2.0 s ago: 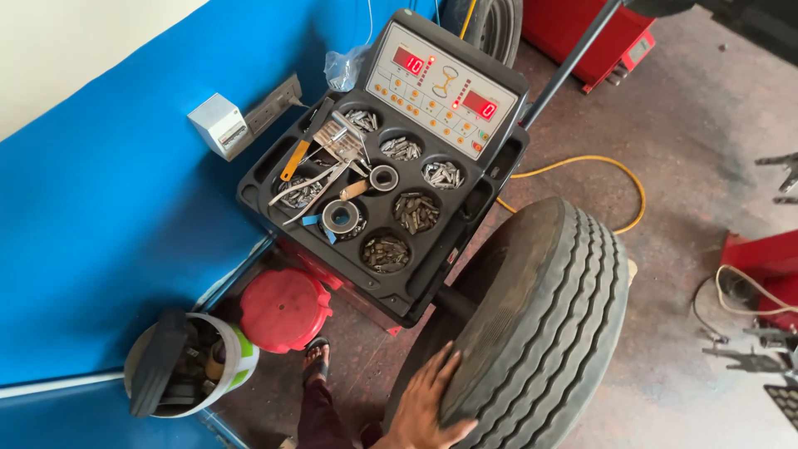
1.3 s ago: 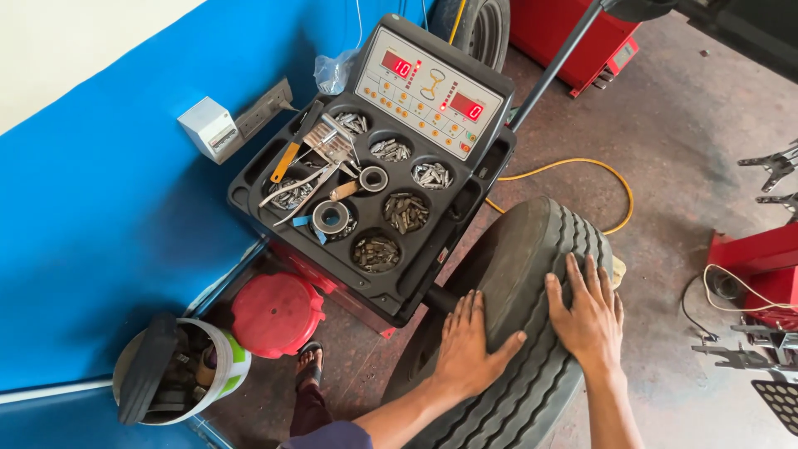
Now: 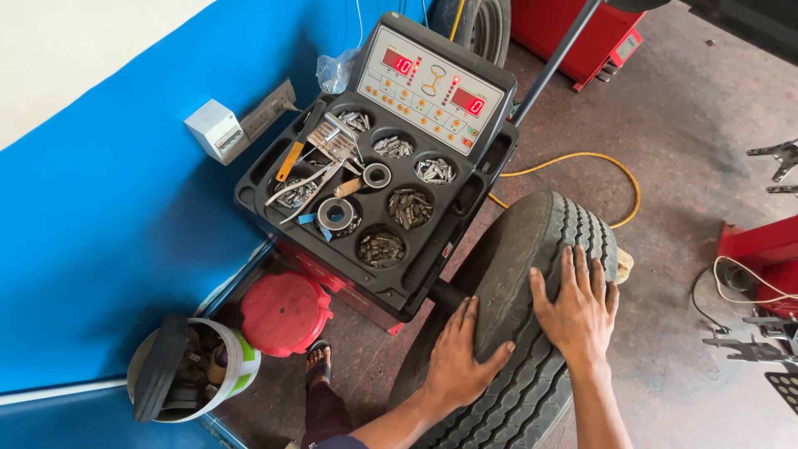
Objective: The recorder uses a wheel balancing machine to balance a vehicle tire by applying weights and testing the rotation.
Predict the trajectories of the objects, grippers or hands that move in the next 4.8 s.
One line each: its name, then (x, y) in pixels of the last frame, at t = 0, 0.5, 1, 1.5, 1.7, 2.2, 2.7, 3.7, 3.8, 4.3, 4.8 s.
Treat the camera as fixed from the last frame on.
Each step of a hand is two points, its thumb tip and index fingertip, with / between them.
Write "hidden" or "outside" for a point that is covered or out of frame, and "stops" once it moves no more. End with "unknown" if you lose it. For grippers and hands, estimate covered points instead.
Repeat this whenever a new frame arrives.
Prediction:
vehicle tire on steel rim: (514, 324) (508, 321) (511, 322) (508, 325) (513, 327) (509, 313) (500, 300) stops
metal wheel weight hammer pliers: (314, 185) (314, 185) (314, 185) (314, 185) (314, 185) (304, 164) (299, 125) (531, 234) (526, 219) (494, 220) (498, 232)
left hand: (510, 347)/(469, 298) (495, 365)/(456, 310) (493, 374)/(455, 316) (485, 366)/(454, 313) (423, 298)/(412, 274) (329, 173)/(319, 158) (312, 142)/(303, 122) (345, 223)/(347, 218) (348, 224)/(351, 221) (344, 225)/(347, 222) (347, 221)/(353, 212)
right hand: (532, 275)/(570, 247) (526, 275)/(562, 246) (525, 277)/(562, 245) (524, 275)/(560, 244) (525, 276)/(560, 244) (507, 270)/(549, 243) (434, 234)/(456, 209) (528, 284)/(535, 293) (527, 279)/(540, 281) (512, 272)/(526, 276) (512, 285)/(524, 288)

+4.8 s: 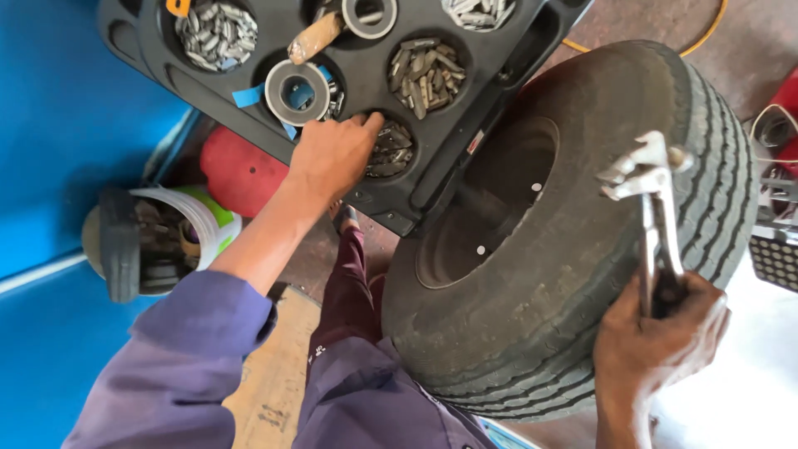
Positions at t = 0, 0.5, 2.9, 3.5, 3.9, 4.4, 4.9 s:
metal wheel weight hammer pliers: (656, 215) (692, 273) (557, 203) (528, 214) (532, 222) (539, 166) (535, 227)
small clip-on wheel weight: hidden (476, 239) (506, 258) stops
left hand: (361, 142)/(369, 125) (472, 243)/(476, 223) (496, 266)/(474, 251) (495, 263)/(470, 251) stops
right hand: (640, 286)/(663, 298) (664, 322)/(689, 322) (601, 198)/(576, 196) (566, 221)/(544, 221) (562, 224)/(545, 221) (612, 185)/(586, 167) (582, 234)/(552, 227)

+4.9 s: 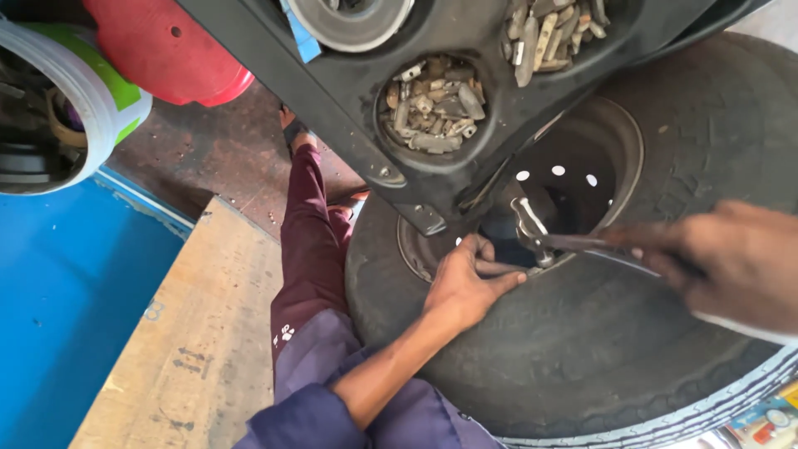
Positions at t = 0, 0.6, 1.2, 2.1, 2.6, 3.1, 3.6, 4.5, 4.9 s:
metal wheel weight hammer pliers: (598, 247) (602, 213) (610, 180) (668, 322) (619, 353) (586, 383) (568, 377) outside (793, 244)
small clip-on wheel weight: (534, 271) (535, 276) (535, 275) (528, 310) outside (526, 448) (510, 433) (494, 274) (534, 280)
left hand: (520, 281)/(488, 264) (522, 278)/(489, 262) (522, 282)/(504, 257) (506, 282)/(515, 230) (526, 371)/(520, 320) (504, 379)/(490, 325) (494, 371)/(486, 324) (485, 261)/(489, 242) (528, 275)/(526, 258)
right hand: (652, 261)/(606, 242) (690, 270)/(639, 217) (705, 238)/(664, 195) outside/(653, 384) outside/(625, 406) outside outside outside/(724, 374) (781, 399)/(749, 342)

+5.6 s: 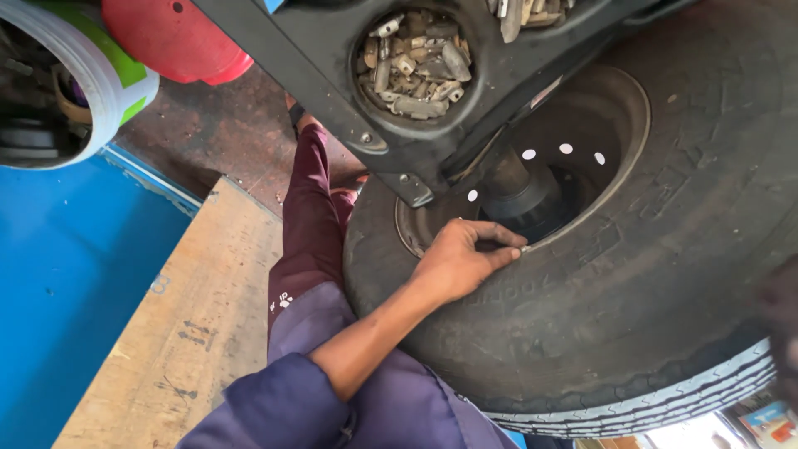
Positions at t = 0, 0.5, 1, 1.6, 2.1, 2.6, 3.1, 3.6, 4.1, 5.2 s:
vehicle tire on steel rim: (586, 218) (586, 218) (586, 218) (586, 218) (586, 218) (586, 218) (586, 218) (586, 218) (586, 218) outside
metal wheel weight hammer pliers: (672, 221) (598, 221) (600, 231) (597, 245) (586, 249) (581, 227) (577, 141) (567, 209) (576, 230) (497, 78)
small clip-on wheel weight: (524, 249) (532, 250) (533, 251) (532, 261) (508, 260) (508, 260) (508, 260) (508, 260) (508, 260) hidden
left hand: (516, 255)/(522, 243) (519, 259)/(492, 228) (519, 257)/(487, 233) (515, 261)/(482, 239) (475, 224)/(478, 220) (464, 207)/(484, 211) (461, 207)/(479, 211) (458, 208)/(474, 210) (468, 219)/(476, 227) outside

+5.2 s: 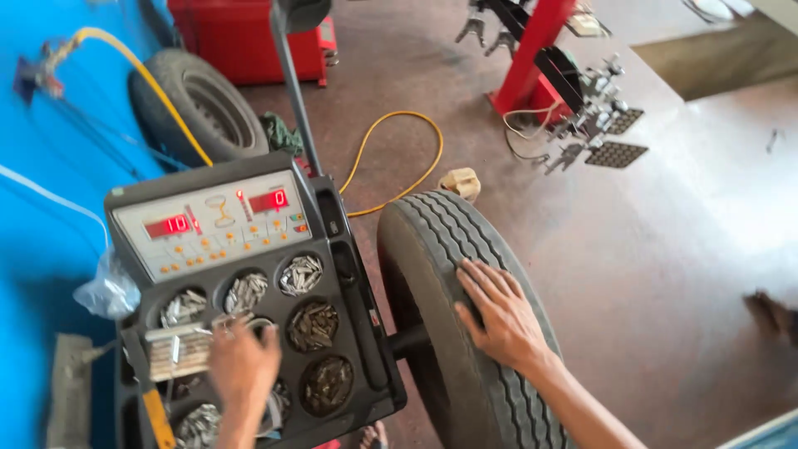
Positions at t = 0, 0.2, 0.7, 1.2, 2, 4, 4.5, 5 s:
vehicle tire on steel rim: (471, 324) outside stops
left hand: (270, 332)/(237, 323) (328, 267)/(293, 227) outside outside outside unknown
right hand: (460, 308)/(462, 271) (528, 289)/(549, 243) (729, 12)/outside outside outside outside outside outside

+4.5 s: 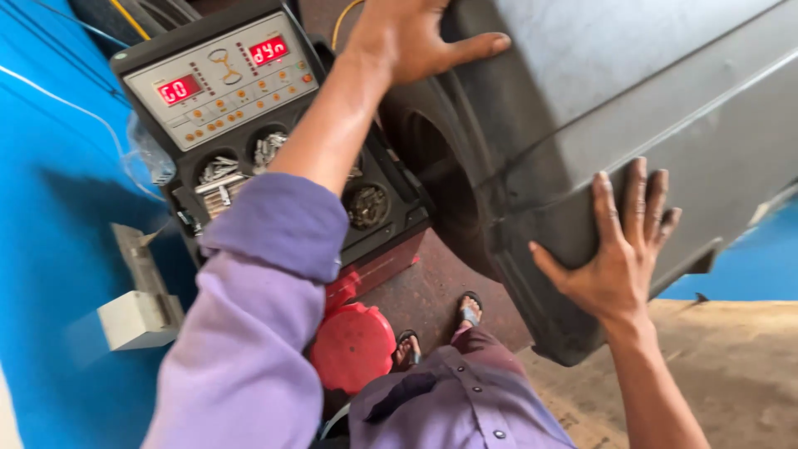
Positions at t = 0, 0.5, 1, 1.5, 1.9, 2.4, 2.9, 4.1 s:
dark grey balancer safety hood: (623, 143) (634, 139) (627, 129) (614, 134) (625, 131) (627, 132) (633, 134) (616, 108)
right hand: (533, 250)/(599, 178) (521, 230)/(584, 149) (522, 229)/(578, 153) (522, 227)/(580, 152) stops

